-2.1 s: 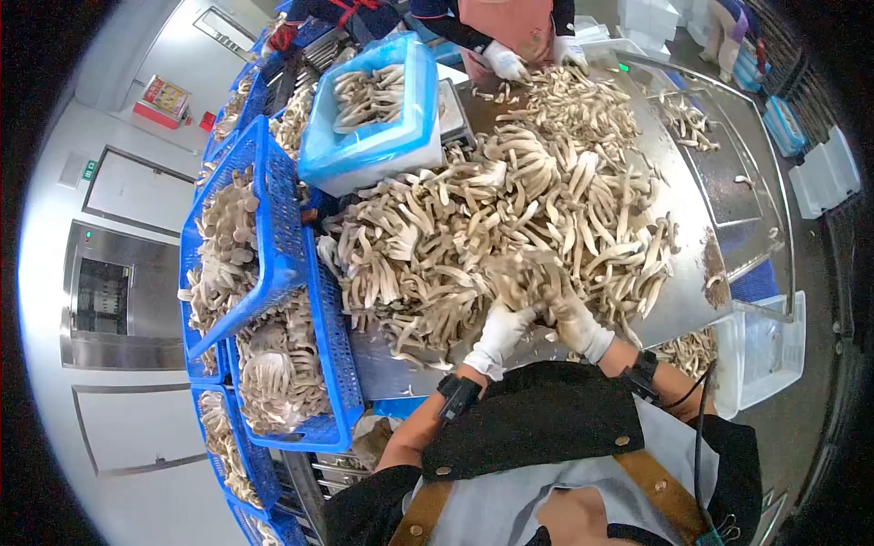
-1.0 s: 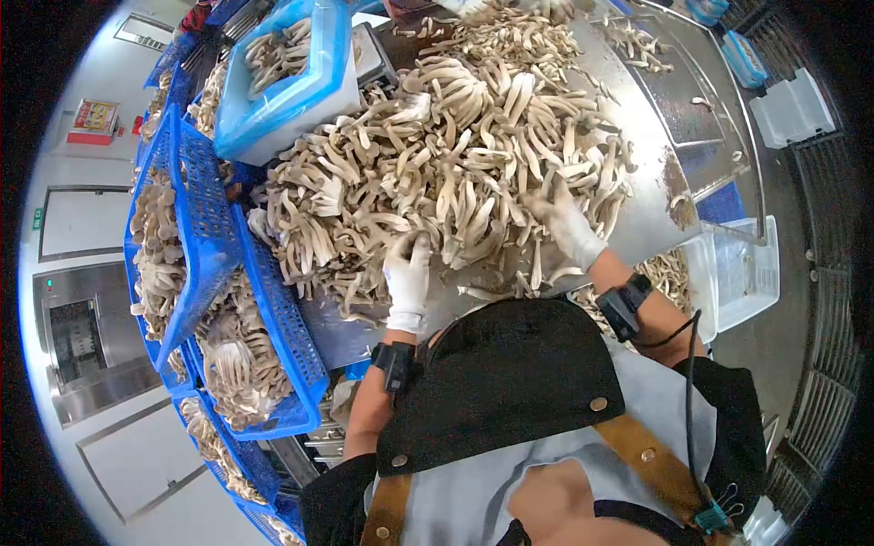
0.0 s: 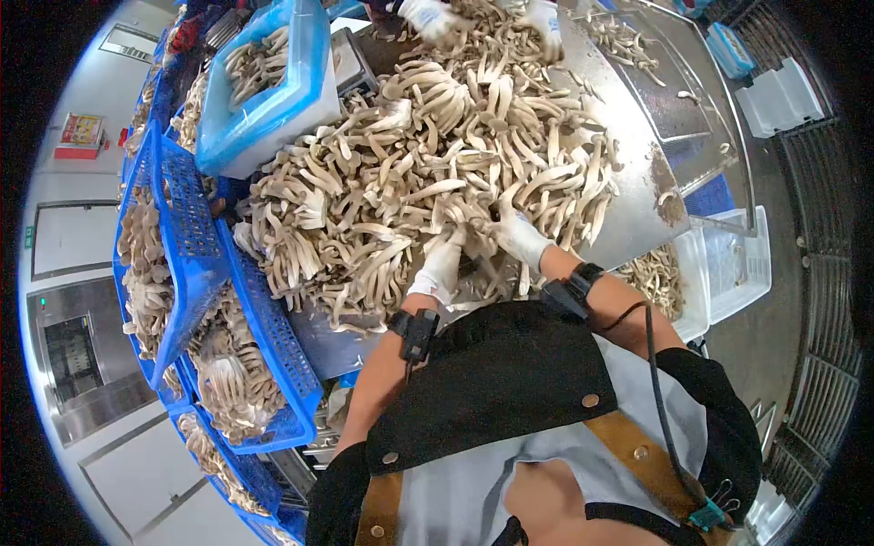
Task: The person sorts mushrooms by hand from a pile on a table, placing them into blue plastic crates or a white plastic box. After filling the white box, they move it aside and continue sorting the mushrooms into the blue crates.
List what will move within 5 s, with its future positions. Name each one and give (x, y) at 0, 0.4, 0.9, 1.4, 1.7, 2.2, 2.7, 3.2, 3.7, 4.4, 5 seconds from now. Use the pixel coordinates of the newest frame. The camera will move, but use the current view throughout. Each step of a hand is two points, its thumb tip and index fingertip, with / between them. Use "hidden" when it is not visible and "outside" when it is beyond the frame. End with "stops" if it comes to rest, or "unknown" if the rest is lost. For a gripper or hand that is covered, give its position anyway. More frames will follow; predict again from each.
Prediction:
small bunch of mushrooms: hidden hidden hidden hidden hidden hidden (442, 250) (437, 264) (423, 246) (424, 253) hidden
left hand: (467, 245)/(463, 225) (488, 260)/(478, 227) (436, 239)/(442, 221) (504, 280)/(507, 256) (436, 234)/(411, 209) (434, 235)/(413, 219) (456, 292)/(447, 264) (421, 280)/(413, 244) (427, 256)/(430, 243) (440, 267)/(430, 249) (404, 270)/(407, 269)
right hand: (480, 231)/(500, 202) (478, 240)/(479, 210) (590, 240)/(598, 216) (512, 252)/(513, 222) (521, 183)/(530, 157) (541, 214)/(552, 201) (498, 215)/(474, 192) (522, 200)/(503, 158) (444, 274)/(445, 240) (454, 248)/(447, 229) (492, 162)/(468, 144)

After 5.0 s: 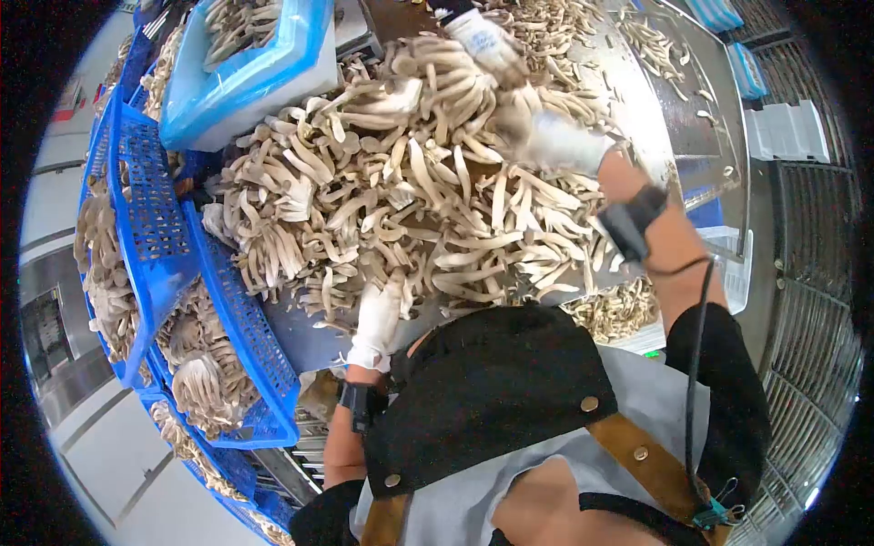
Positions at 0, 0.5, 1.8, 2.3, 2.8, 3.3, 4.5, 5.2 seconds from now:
bunch of long-stemmed mushrooms: hidden hidden hidden hidden (427, 199) (407, 184) (415, 198) (373, 225)
left hand: (400, 276)/(402, 273) (418, 248)/(411, 237) (444, 236)/(413, 208) (413, 226)/(398, 216) (414, 208)/(426, 204) (422, 217)/(419, 203) (435, 238)/(423, 205) (416, 228)/(409, 210)
right hand: (514, 167)/(488, 141) (512, 189)/(502, 158) (484, 195)/(480, 170) (485, 187)/(482, 166) (446, 218)/(447, 198) (425, 199)/(413, 186) (451, 226)/(444, 196) (436, 204)/(448, 149)

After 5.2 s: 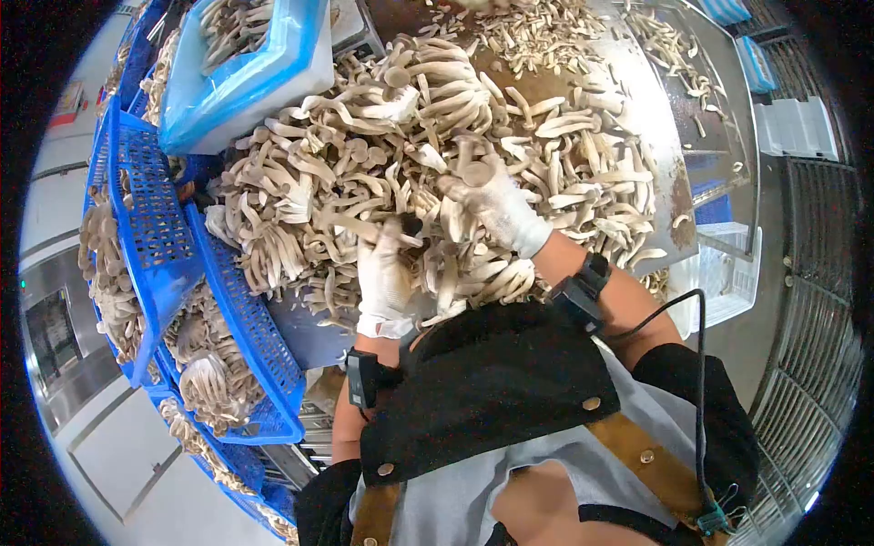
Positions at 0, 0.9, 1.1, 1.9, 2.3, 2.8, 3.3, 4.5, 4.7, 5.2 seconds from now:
bunch of long-stemmed mushrooms: (371, 228) (412, 173) (400, 203) hidden hidden hidden hidden hidden hidden hidden
large handful of mushrooms: hidden hidden hidden hidden hidden (510, 240) (526, 163) hidden hidden hidden
handful of thick-stemmed mushrooms: hidden hidden hidden hidden hidden hidden hidden (570, 227) (678, 184) hidden
left hand: (415, 230)/(409, 211) (426, 189)/(437, 173) (448, 216)/(444, 195) (444, 260)/(430, 225) (465, 285)/(458, 256) (443, 261)/(420, 234) (558, 209)/(534, 187) (577, 245)/(553, 196) (694, 209)/(682, 144) (560, 143)/(566, 99)
right hand: (434, 207)/(448, 149) (430, 215)/(422, 150) (475, 185)/(469, 163) (580, 310)/(579, 258) (473, 267)/(470, 225) (670, 221)/(667, 198) (550, 226)/(553, 175) (552, 287)/(575, 226) (645, 230)/(679, 193) (609, 224)/(631, 205)

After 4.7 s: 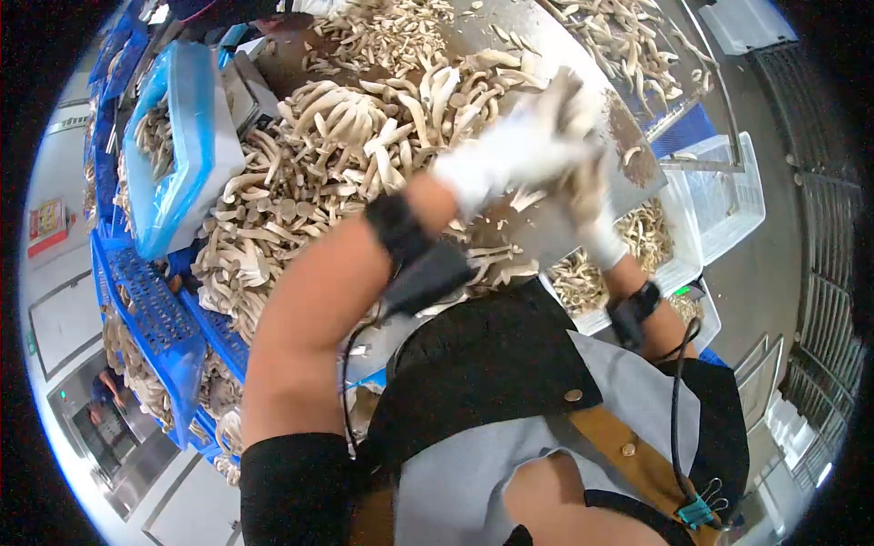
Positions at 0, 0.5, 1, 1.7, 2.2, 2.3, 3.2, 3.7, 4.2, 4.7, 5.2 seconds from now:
left hand: (589, 143)/(555, 75) (454, 130)/(446, 84) (470, 223)/(450, 192) (465, 242)/(469, 235) (425, 250)/(422, 240) (419, 247)/(416, 241) (409, 252)/(395, 229) (451, 185)/(431, 166) (380, 245)/(369, 238) (398, 281)/(386, 253) (375, 230)/(361, 226)
right hand: (547, 189)/(580, 130) (539, 189)/(560, 160) (518, 199)/(522, 159) (482, 252)/(472, 236) (522, 248)/(523, 223) (511, 239)/(507, 219) (477, 253)/(460, 231) (493, 206)/(492, 174) (546, 91)/(552, 66) (419, 201)/(399, 181) (422, 170)/(414, 147)

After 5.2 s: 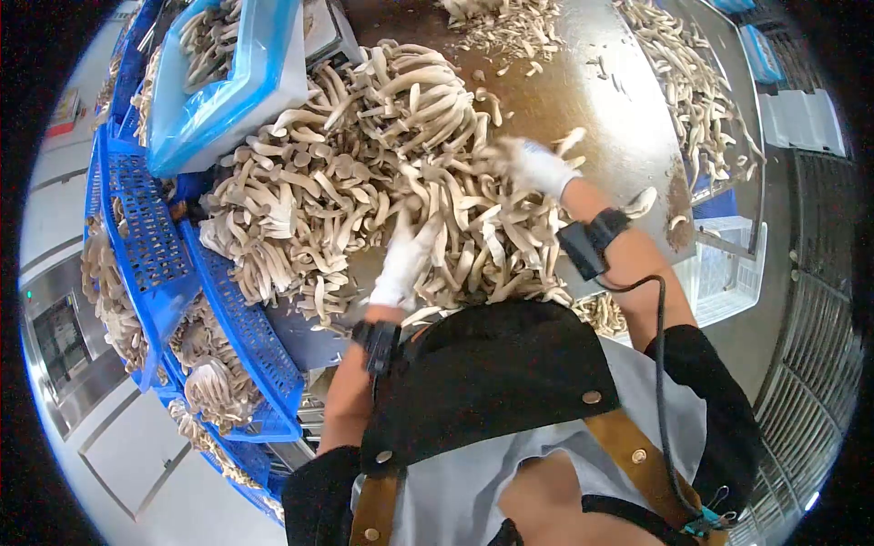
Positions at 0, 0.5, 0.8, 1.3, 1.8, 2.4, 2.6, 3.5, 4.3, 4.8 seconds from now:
handful of thick-stemmed mushrooms: hidden (497, 268) (505, 258) (584, 230) hidden hidden hidden hidden hidden hidden
handful of brown-capped mushrooms: hidden hidden hidden hidden hidden (522, 243) (500, 278) (491, 244) (717, 153) hidden
left hand: (442, 220)/(416, 207) (422, 338)/(380, 289) (475, 313)/(446, 245) (588, 268)/(587, 191) (524, 206)/(514, 156) (499, 244)/(506, 211) (467, 304)/(470, 253) (502, 277)/(470, 200) (717, 179)/(701, 119) (531, 157)/(522, 113)
right hand: (497, 172)/(493, 146) (603, 285)/(614, 218) (562, 298)/(557, 232) (587, 249)/(585, 198) (577, 268)/(585, 201) (520, 293)/(517, 258) (530, 317)/(509, 281) (520, 261)/(499, 195) (692, 174)/(707, 139) (559, 299)/(576, 259)

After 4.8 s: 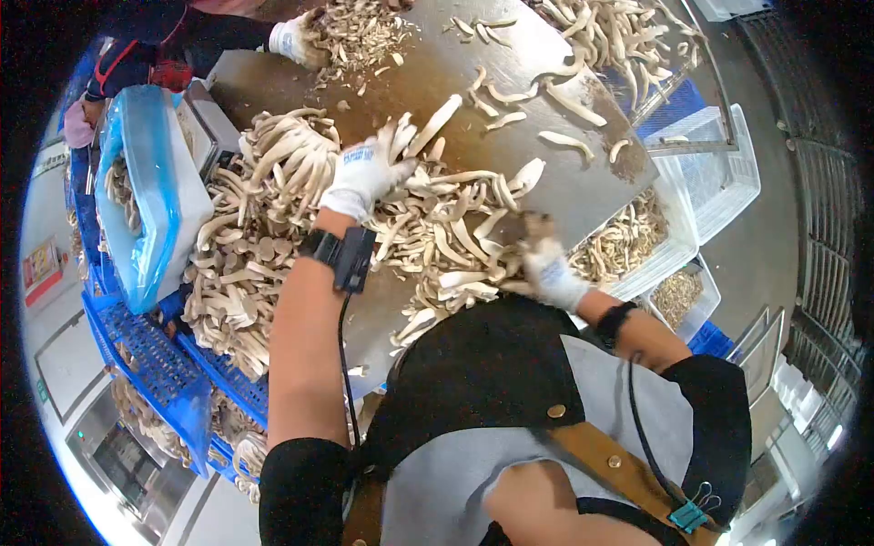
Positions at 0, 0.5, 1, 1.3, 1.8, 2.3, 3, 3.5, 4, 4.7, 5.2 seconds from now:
handful of pale mushrooms: hidden hidden hidden (415, 289) (408, 296) (504, 218) hidden hidden hidden hidden hidden
single thick white-stemmed mushroom: (526, 176) (526, 176) (526, 176) (526, 176) (526, 176) (526, 176) (526, 176) (526, 176) (502, 161) hidden hidden
left hand: (413, 164)/(390, 123) (370, 239)/(357, 219) (335, 304)/(324, 289) (383, 300)/(372, 275) (387, 316)/(378, 297) (507, 244)/(500, 197) (421, 350)/(405, 325) (408, 334)/(398, 326) (445, 307)/(457, 285) (380, 305)/(373, 291) (417, 323)/(426, 307)
right hand: (506, 288)/(511, 240) (405, 225)/(412, 204) (580, 272)/(587, 234) (464, 307)/(436, 262) (432, 284)/(417, 256) (504, 243)/(503, 189) (471, 266)/(465, 229) (473, 269)/(471, 239) (517, 176)/(518, 161) (461, 233)/(443, 225) (466, 228)/(447, 218)

